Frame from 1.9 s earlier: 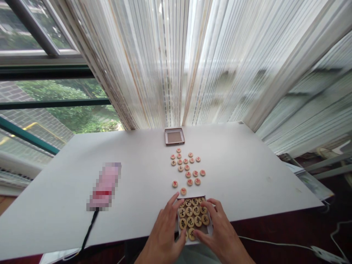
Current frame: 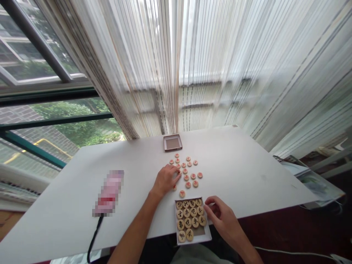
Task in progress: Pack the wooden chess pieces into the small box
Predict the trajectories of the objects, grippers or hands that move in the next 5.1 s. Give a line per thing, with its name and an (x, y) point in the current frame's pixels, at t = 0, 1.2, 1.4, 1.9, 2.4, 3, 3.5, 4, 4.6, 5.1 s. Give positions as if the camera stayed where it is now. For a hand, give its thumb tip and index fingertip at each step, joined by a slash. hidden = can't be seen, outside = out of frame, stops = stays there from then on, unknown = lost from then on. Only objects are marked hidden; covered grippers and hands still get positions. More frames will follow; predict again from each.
round wooden piece with black character: (178, 172) (193, 203) (192, 205) (193, 208) (202, 204) (201, 190) (202, 192) (192, 228) (190, 233) (190, 234)
left hand: (180, 174)/(180, 173) (193, 208)/(189, 210) (193, 212)/(189, 212) (192, 213)/(190, 214) (176, 211)/(178, 205) (169, 211)/(173, 208) stops
right hand: (206, 205)/(206, 206) (198, 206)/(196, 203) (196, 210)/(192, 202) (196, 213)/(191, 204) (204, 206)/(201, 199) (202, 194)/(200, 188) (202, 196)/(199, 189) (195, 235)/(189, 230) (193, 241)/(185, 236) (200, 253)/(194, 234)

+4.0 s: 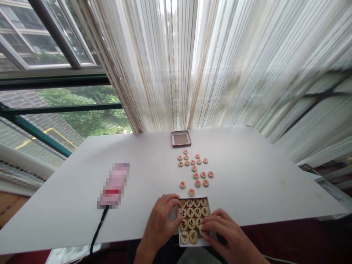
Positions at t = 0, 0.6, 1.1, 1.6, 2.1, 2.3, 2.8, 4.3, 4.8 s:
round wooden piece with black character: (180, 164) (180, 164) (180, 164) (180, 164) (180, 164) (179, 163) (180, 167) (200, 203) (199, 201)
left hand: (177, 210)/(181, 207) (177, 210)/(181, 207) (177, 209)/(181, 207) (179, 210)/(181, 209) (180, 166)/(179, 163) (181, 165)/(179, 163) (178, 169)/(177, 167) (197, 210)/(192, 215) (195, 208)/(196, 203)
right hand: (206, 238)/(200, 232) (204, 245)/(195, 239) (210, 259)/(204, 237) (208, 254)/(204, 210) (209, 240)/(206, 206) (212, 230)/(209, 204) (214, 218)/(210, 203) (203, 208)/(201, 199) (204, 207)/(200, 196)

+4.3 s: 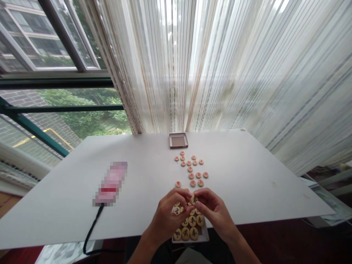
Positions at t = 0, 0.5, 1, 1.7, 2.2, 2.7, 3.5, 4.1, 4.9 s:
small open box: (190, 224) (190, 224) (190, 224) (190, 224) (190, 224) (190, 224) (190, 224) (189, 220) (161, 174)
round wooden piece with black character: (194, 233) (194, 233) (194, 233) (194, 233) (194, 233) (194, 233) (194, 233) (195, 235) (165, 181)
round wooden piece with black character: (194, 199) (193, 198) (192, 200) (206, 207) (202, 220) (202, 232) (202, 233) (204, 234) (171, 180)
left hand: (191, 206)/(186, 210) (189, 205)/(190, 199) (189, 207)/(192, 202) (174, 213)/(176, 205) (174, 214)/(176, 205) (173, 212)/(176, 205) (173, 212)/(176, 205) (176, 253)/(178, 204) (153, 187)/(157, 164)
right hand: (196, 203)/(195, 196) (197, 203)/(195, 193) (196, 206)/(192, 200) (208, 212)/(203, 204) (206, 224)/(202, 222) (203, 231)/(199, 233) (205, 229)/(207, 228) (205, 229)/(208, 231) (185, 170)/(183, 173)

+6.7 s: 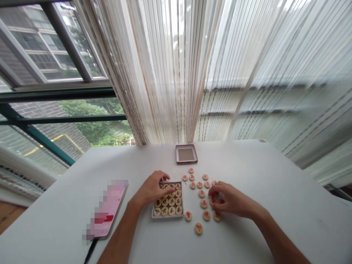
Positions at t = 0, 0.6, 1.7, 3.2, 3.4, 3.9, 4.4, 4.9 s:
round wooden piece with red character: (212, 201) (210, 184) (189, 185) (188, 187) (175, 179) (169, 181) (157, 180) (160, 185)
left hand: (174, 190)/(169, 181) (178, 187)/(174, 182) (190, 190)/(190, 185) (190, 192)/(191, 184) (176, 182)/(174, 177) (171, 183)/(172, 179) (159, 178)/(159, 178) (162, 185)/(162, 185)
right hand: (215, 203)/(212, 201) (211, 188)/(205, 182) (191, 189)/(189, 185) (193, 190)/(189, 186) (197, 185)/(193, 181) (199, 184)/(196, 181) stops

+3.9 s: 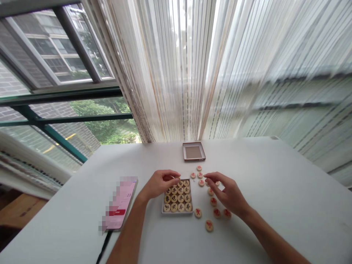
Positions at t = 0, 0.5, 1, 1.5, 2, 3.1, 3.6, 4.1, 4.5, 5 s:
round wooden piece with red character: (177, 178) (166, 177) (168, 182) stops
left hand: (179, 180)/(180, 176) (168, 175)/(167, 175) (171, 182)/(170, 182) (171, 182)/(171, 181) (171, 183)/(171, 180) (170, 187)/(170, 182) (170, 186)/(171, 182) (170, 186)/(171, 182) (169, 186)/(171, 182) (171, 182)/(172, 178)
right hand: (209, 181)/(205, 178) (208, 181)/(204, 180) (209, 181)/(204, 180) (213, 177)/(209, 175) (214, 175)/(211, 173) (217, 177)/(213, 177) stops

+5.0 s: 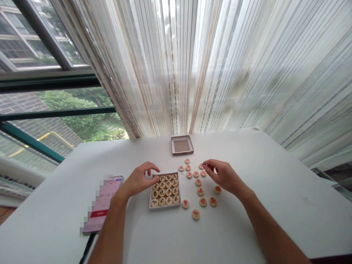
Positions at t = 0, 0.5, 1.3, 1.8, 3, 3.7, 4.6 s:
round wooden piece with red character: hidden hidden (210, 163) (188, 178) (187, 176) (187, 177) (165, 165)
left hand: (158, 177)/(160, 173) (174, 177)/(176, 177) (173, 174)/(175, 175) (187, 188)/(188, 176) (185, 182)/(188, 174) (187, 181)/(187, 176) (166, 168)/(164, 163)
right hand: (204, 167)/(201, 168) (206, 165)/(203, 164) (209, 165)/(207, 163) (190, 181)/(193, 179) (191, 181)/(190, 177) (192, 180)/(190, 180) (194, 178)/(189, 177)

